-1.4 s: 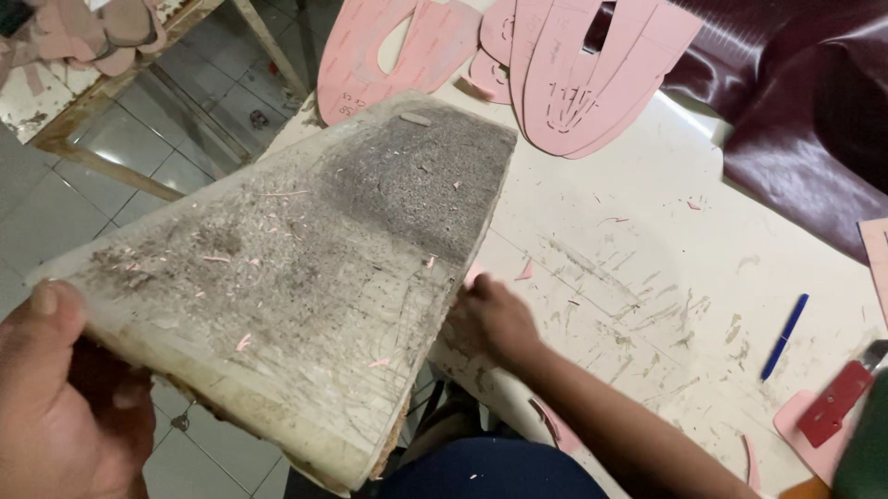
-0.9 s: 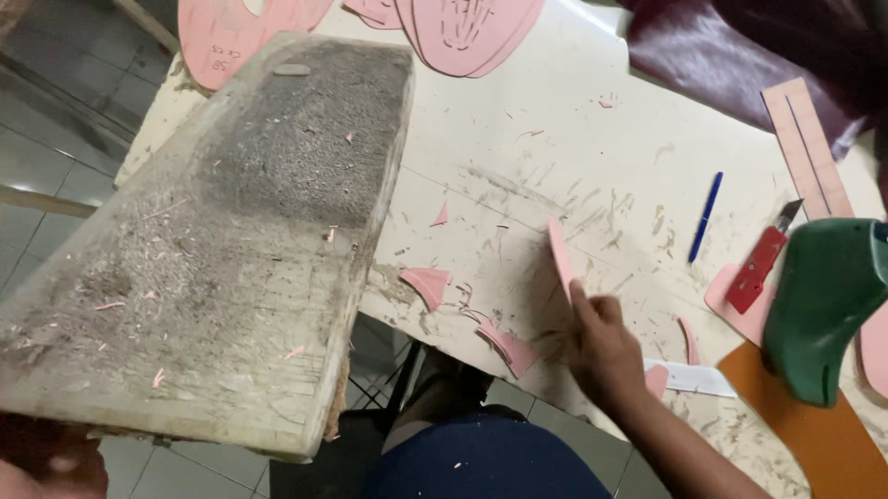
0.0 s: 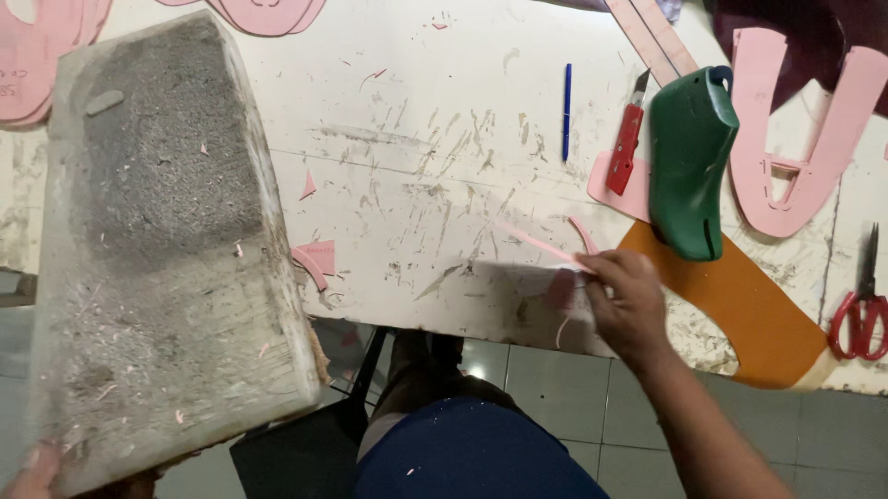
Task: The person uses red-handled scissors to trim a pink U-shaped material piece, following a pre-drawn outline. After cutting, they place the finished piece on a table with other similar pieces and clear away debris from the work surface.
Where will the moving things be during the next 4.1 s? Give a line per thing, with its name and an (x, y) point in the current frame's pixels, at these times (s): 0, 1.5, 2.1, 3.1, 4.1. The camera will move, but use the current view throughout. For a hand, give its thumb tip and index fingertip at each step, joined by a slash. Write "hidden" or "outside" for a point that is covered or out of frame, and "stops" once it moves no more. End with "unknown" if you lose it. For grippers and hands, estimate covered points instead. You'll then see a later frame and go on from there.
worn grey cutting board: (164, 252) (15, 207) (119, 214) (63, 141) outside
long pink card strip: (547, 248) hidden (338, 124) (302, 83) (302, 83)
left hand: (60, 397)/(92, 394) outside outside outside outside
right hand: (586, 277)/(579, 259) (308, 312)/(300, 299) (386, 155)/(399, 155) outside outside

